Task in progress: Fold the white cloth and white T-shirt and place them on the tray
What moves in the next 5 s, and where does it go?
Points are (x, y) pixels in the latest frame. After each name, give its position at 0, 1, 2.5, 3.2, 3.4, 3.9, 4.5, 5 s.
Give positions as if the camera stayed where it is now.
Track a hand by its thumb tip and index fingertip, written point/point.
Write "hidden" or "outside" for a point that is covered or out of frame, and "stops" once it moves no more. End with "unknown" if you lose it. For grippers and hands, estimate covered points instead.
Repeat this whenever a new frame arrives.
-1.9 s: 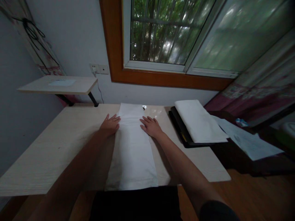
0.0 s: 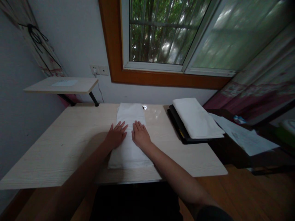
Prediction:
left hand: (126, 133)/(128, 126) (109, 148)/(117, 142) (115, 156)/(119, 155) (119, 146)/(114, 132) (118, 156)/(117, 138) (118, 138)/(112, 127) (109, 128)/(107, 118) (122, 136)/(124, 128)
right hand: (133, 131)/(134, 124) (151, 148)/(146, 138) (155, 158)/(152, 157) (145, 144)/(144, 135) (145, 156)/(142, 151) (144, 140)/(142, 137) (142, 130)/(140, 123) (126, 138)/(126, 129)

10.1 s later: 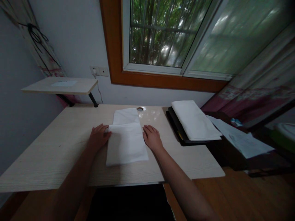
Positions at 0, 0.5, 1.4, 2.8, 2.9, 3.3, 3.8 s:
white cloth: (127, 137) (127, 137) (126, 137) (128, 144) (128, 143) (128, 148) (128, 148)
left hand: (110, 132)/(108, 127) (111, 132)/(109, 125) (111, 134)/(110, 127) (117, 135)/(119, 126) (118, 135)/(121, 127) (116, 136)/(118, 129) (116, 137)/(114, 132)
right hand: (145, 133)/(143, 128) (144, 133)/(142, 129) (142, 137)/(139, 133) (141, 137)/(140, 130) (141, 137)/(140, 130) (141, 138)/(139, 131) (142, 137)/(143, 134)

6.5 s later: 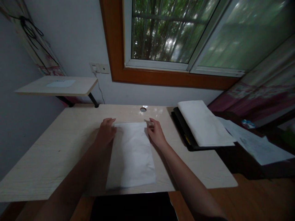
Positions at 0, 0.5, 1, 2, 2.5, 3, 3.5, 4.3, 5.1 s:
white cloth: (131, 153) (130, 151) (130, 134) (125, 130) stops
left hand: (116, 128)/(116, 120) (126, 141)/(128, 132) (125, 126)/(127, 119) (111, 138)/(108, 133) (109, 150)/(108, 138) (106, 149)/(107, 140) (109, 151)/(111, 152) (118, 150)/(120, 139) (123, 140)/(124, 132)
right hand: (148, 128)/(149, 119) (139, 139)/(138, 131) (141, 123)/(143, 116) (144, 143)/(142, 135) (144, 141)/(145, 133) (145, 146)/(144, 133) (149, 141)/(144, 135) (132, 141)/(133, 130) (144, 146)/(138, 139)

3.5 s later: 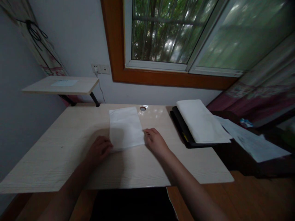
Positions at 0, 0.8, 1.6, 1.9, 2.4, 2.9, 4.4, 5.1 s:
white cloth: (126, 128) (125, 129) (125, 129) (125, 129) (125, 130) (134, 144) stops
left hand: (110, 147)/(112, 148) (118, 146)/(120, 136) (123, 137)/(124, 129) (128, 125)/(127, 118) (124, 119)/(123, 113) (130, 129)/(131, 123) (121, 140)/(123, 131) (118, 142)/(117, 133)
right hand: (148, 138)/(143, 132) (132, 138)/(133, 128) (143, 142)/(138, 136) (143, 142)/(138, 137) (142, 142)/(138, 139) (133, 129)/(133, 121) (147, 136)/(147, 129) (149, 140)/(150, 131)

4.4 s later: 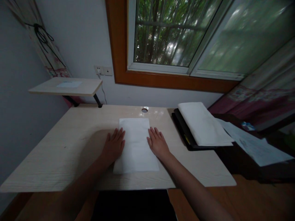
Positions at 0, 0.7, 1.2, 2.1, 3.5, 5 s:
white cloth: (136, 144) (136, 144) (136, 145) (134, 143) (135, 140) (134, 138)
left hand: (123, 141)/(125, 133) (120, 143)/(119, 135) (122, 142)/(120, 131) (126, 135)/(120, 123) (119, 146)/(118, 132) (119, 131)/(115, 123)

